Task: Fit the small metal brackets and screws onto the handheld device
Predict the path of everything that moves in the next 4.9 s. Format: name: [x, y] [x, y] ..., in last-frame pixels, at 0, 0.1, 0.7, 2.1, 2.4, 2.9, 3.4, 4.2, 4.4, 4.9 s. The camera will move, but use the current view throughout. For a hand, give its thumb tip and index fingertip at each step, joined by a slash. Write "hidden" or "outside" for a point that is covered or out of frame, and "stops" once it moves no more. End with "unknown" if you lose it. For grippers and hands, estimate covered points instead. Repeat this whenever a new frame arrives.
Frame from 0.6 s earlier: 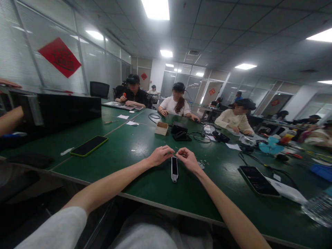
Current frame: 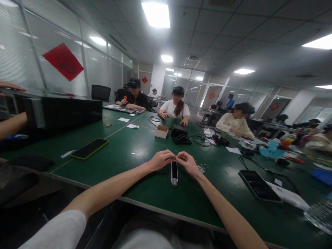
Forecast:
left hand: [174, 160]/[176, 158] [174, 160]/[176, 158] [173, 160]/[174, 158] [168, 161]/[169, 161] stops
right hand: [176, 159]/[178, 158] [175, 160]/[178, 158] [176, 159]/[177, 158] [180, 163]/[179, 164] [180, 163]/[179, 164] [180, 163]/[178, 164] [180, 163]/[178, 164] [203, 158]/[200, 158] [198, 159]/[196, 160] [195, 160]/[193, 160]

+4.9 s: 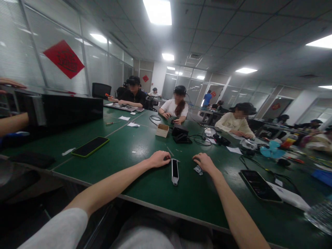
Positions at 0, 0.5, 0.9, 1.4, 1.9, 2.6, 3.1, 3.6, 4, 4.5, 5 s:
right hand: [195, 160]/[193, 159] [195, 159]/[196, 161] [196, 157]/[197, 160] [184, 154]/[183, 157] [176, 158]/[175, 161] [178, 157]/[176, 158] [182, 160]/[181, 161] [180, 162]/[180, 164] stops

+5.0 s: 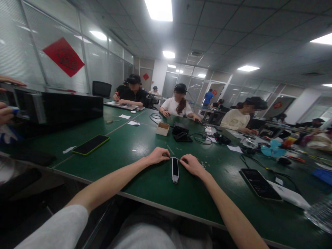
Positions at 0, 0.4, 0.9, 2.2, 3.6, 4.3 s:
right hand: [181, 161]/[180, 163] [180, 161]/[180, 162] [188, 157]/[188, 159] [206, 167]/[207, 169] [176, 158]/[177, 157] [182, 161]/[181, 162]

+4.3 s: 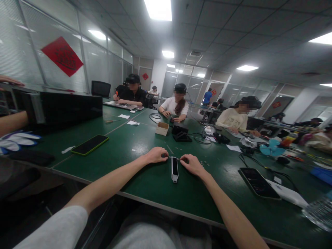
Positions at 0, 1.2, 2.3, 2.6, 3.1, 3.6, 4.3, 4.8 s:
left hand: [167, 158]/[168, 158] [170, 157]/[169, 157] [175, 160]/[175, 157] [174, 160]/[175, 158] [168, 156]/[170, 155] [168, 158]/[169, 157] [169, 158]/[170, 158] [170, 158]/[170, 157]
right hand: [181, 161]/[180, 161] [203, 163]/[202, 164] [176, 158]/[176, 157] [176, 158]/[176, 157] [181, 157]/[180, 156] [181, 160]/[180, 160] [180, 160]/[179, 160] [189, 156]/[188, 156]

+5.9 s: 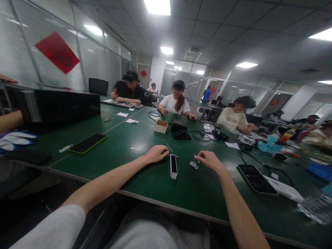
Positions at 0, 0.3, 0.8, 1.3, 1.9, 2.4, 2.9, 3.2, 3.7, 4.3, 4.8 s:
small metal bracket: [196, 158] [180, 152] [170, 152] [164, 154] [166, 155] [165, 155] [167, 155] [167, 155] [169, 157] hidden hidden
right hand: [195, 157]/[198, 160] [181, 155]/[181, 156] [173, 157]/[172, 157] [178, 157]/[178, 158] [179, 158]/[179, 160] [178, 158]/[178, 159] [179, 159]/[179, 161] [179, 158]/[179, 161] [179, 158]/[179, 161] [186, 153]/[185, 154] [197, 163]/[194, 164]

